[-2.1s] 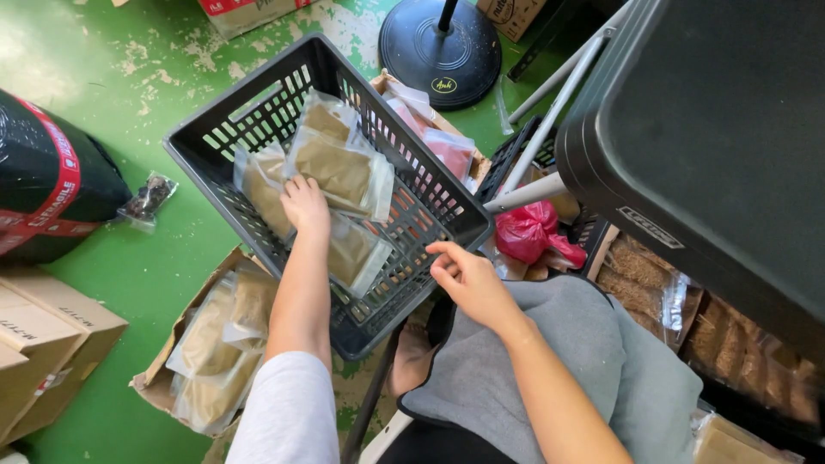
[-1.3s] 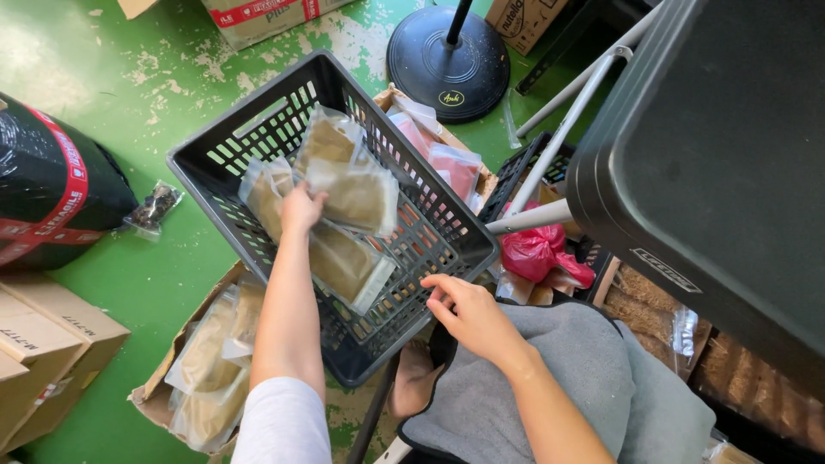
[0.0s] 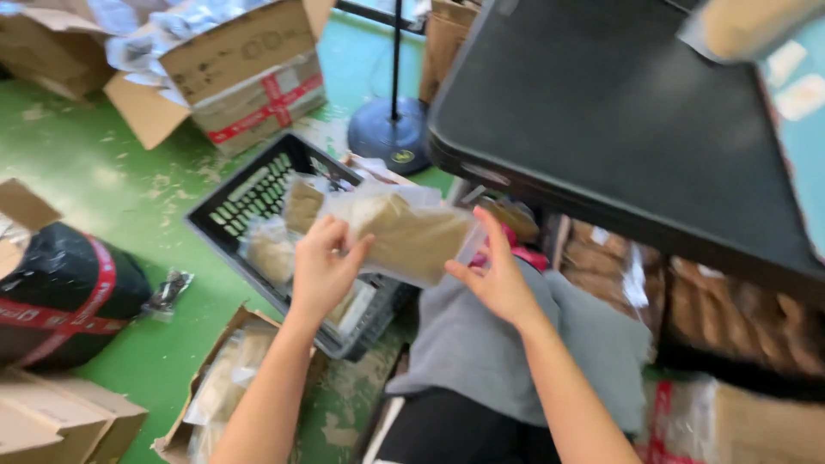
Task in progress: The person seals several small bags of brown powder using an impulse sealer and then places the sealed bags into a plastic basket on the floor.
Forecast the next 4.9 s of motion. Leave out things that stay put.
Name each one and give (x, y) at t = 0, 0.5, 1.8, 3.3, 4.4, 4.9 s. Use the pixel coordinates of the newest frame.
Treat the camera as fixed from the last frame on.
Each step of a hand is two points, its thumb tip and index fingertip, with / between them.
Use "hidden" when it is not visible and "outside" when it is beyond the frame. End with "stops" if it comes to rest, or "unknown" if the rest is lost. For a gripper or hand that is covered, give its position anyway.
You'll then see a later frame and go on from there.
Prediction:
clear pouch of brown powder: (406, 235) (553, 372) (515, 371) (612, 160) (570, 136) (570, 136)
clear pouch of brown powder: (387, 204) (579, 442) (577, 427) (577, 427) (544, 399) (542, 411)
grey and yellow cloth: (516, 342) (516, 342) (519, 286) (491, 317) (552, 312) (542, 310)
left hand: (370, 239)/(346, 254) (490, 404)/(451, 423) (510, 289)/(515, 291) (534, 112)/(542, 92) (522, 308)/(527, 310) (503, 331)/(516, 329)
right hand: (447, 264)/(476, 211) (608, 303)/(614, 278) (555, 290)/(552, 272) (568, 290)/(584, 282) (690, 310)/(676, 301) (600, 321)/(597, 314)

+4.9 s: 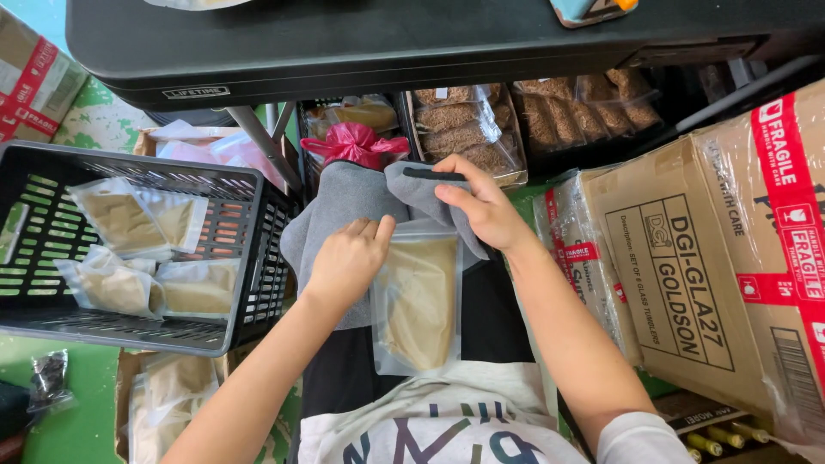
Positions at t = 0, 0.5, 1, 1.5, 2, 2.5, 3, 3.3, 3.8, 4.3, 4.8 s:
clear pouch of brown powder: (200, 3) (200, 3) (200, 3) (200, 3) (200, 3) (200, 3) (200, 3) (324, 7) outside outside outside
clear pouch of brown powder: (418, 300) (417, 300) (419, 312) (418, 304) (422, 291) outside outside stops
grey and yellow cloth: (380, 206) (377, 207) (378, 208) (374, 206) (407, 220) stops
left hand: (371, 240)/(381, 232) (381, 230)/(389, 227) (379, 229)/(380, 229) (395, 228)/(398, 229) (402, 257)/(379, 207) outside outside (424, 47)/outside outside outside (297, 136)/(280, 111)
right hand: (434, 189)/(431, 183) (435, 194)/(433, 205) (390, 251)/(398, 232) (473, 251)/(461, 237) (422, 222)/(409, 226) outside outside/(436, 38) outside outside outside (335, 135)/(321, 134)

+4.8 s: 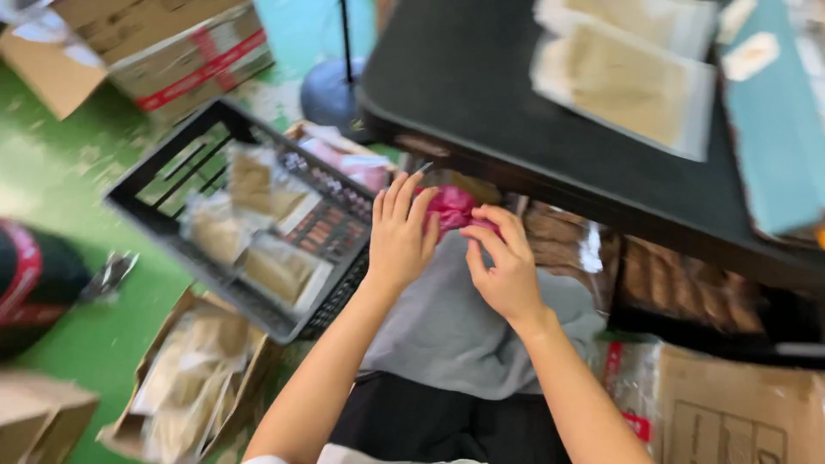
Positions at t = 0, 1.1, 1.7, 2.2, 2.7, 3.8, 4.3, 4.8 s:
clear pouch of brown powder: (217, 229) (220, 259) (448, 333) (582, 415) (532, 410) (535, 437) (539, 422) (550, 427)
clear pouch of brown powder: (284, 272) (308, 311) (389, 383) (530, 367) (499, 444) stops
grey and yellow cloth: (464, 329) (464, 329) (464, 329) (464, 329) (464, 329) (526, 307) (567, 319) (530, 299)
left hand: (434, 214)/(434, 190) (266, 272)/(272, 276) (401, 324)/(391, 341) (462, 383)/(436, 390) (490, 326)/(470, 310) (563, 375)/(568, 356) (515, 336)/(530, 329) (529, 331)/(534, 332)
right hand: (474, 237)/(464, 233) (359, 346)/(353, 333) (450, 336)/(444, 262) (555, 358)/(568, 364) (595, 332)/(584, 353) (654, 354)/(643, 338) (626, 362)/(632, 348) (551, 328)/(548, 320)

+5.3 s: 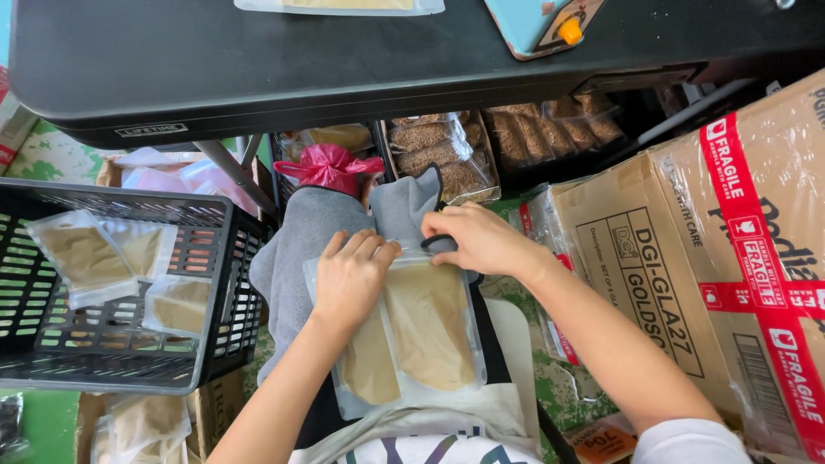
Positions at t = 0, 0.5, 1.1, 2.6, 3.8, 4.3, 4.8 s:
clear pouch of brown powder: (432, 322) (436, 328) (383, 122) (328, 58) stops
clear pouch of brown powder: (367, 361) (367, 361) (367, 361) (383, 338) (384, 349) (383, 342) (373, 327)
grey and yellow cloth: (361, 226) (367, 226) (378, 260) (348, 242) (326, 256) (335, 251) (383, 275)
left hand: (394, 250)/(393, 253) (405, 253)/(402, 255) (334, 214)/(270, 118) (347, 264)/(351, 259) (341, 282)/(341, 278) (340, 281)/(339, 278) (330, 349)/(360, 328)
right hand: (435, 264)/(434, 242) (484, 262)/(470, 211) (467, 46)/(458, 55) (414, 236)/(409, 218) (345, 277)/(355, 268) (410, 278)/(403, 262) (374, 268)/(376, 273)

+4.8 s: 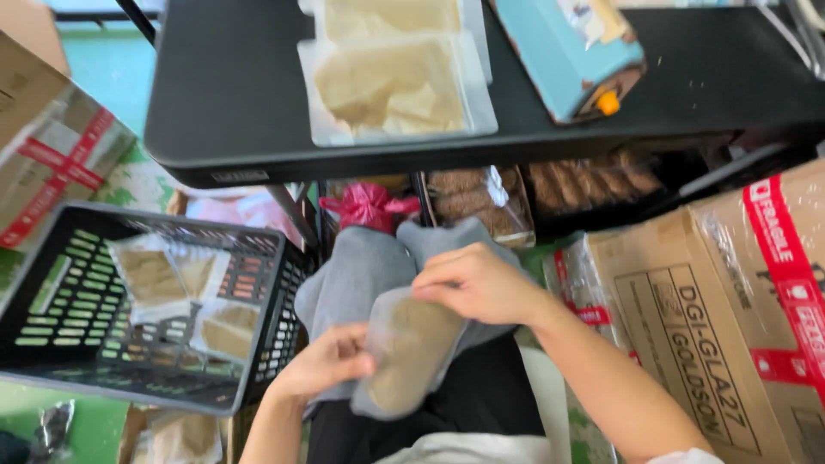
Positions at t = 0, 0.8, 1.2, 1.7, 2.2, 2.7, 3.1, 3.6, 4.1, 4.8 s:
clear pouch of brown powder: (409, 351) (393, 16) outside outside outside outside outside hidden hidden hidden
clear pouch of brown powder: (227, 330) (227, 330) (227, 330) (304, 350) (183, 339) (232, 343) (248, 345) (179, 321) (184, 330) (234, 329)
clear pouch of brown powder: (151, 277) (151, 277) (151, 277) (151, 277) (151, 277) (165, 312) (153, 324) (156, 273) (174, 275) (207, 281)
clear pouch of brown powder: (201, 272) (201, 272) (201, 272) (201, 272) (201, 272) (201, 272) (201, 272) (201, 272) (201, 272) (231, 263)
black plastic basket: (155, 307) (155, 307) (155, 307) (155, 307) (163, 343) (173, 329) (174, 315) (154, 299) (152, 295) (174, 296)
left hand: (371, 365)/(396, 350) (339, 30)/(307, 16) (126, 213)/(113, 204) (271, 323)/(255, 326) (199, 285)/(201, 281) (209, 315)/(217, 315) (209, 334)/(207, 334) (180, 290)/(183, 288) (236, 309)/(233, 304) (281, 288)/(274, 282)
right hand: (416, 292)/(416, 298) (466, 21)/outside (220, 244)/(176, 208) (302, 350)/(290, 336) (312, 351)/(315, 343) (303, 335)/(312, 333) (294, 327)/(303, 327) (295, 330)/(305, 327) (299, 331)/(311, 329) (315, 337)/(323, 333)

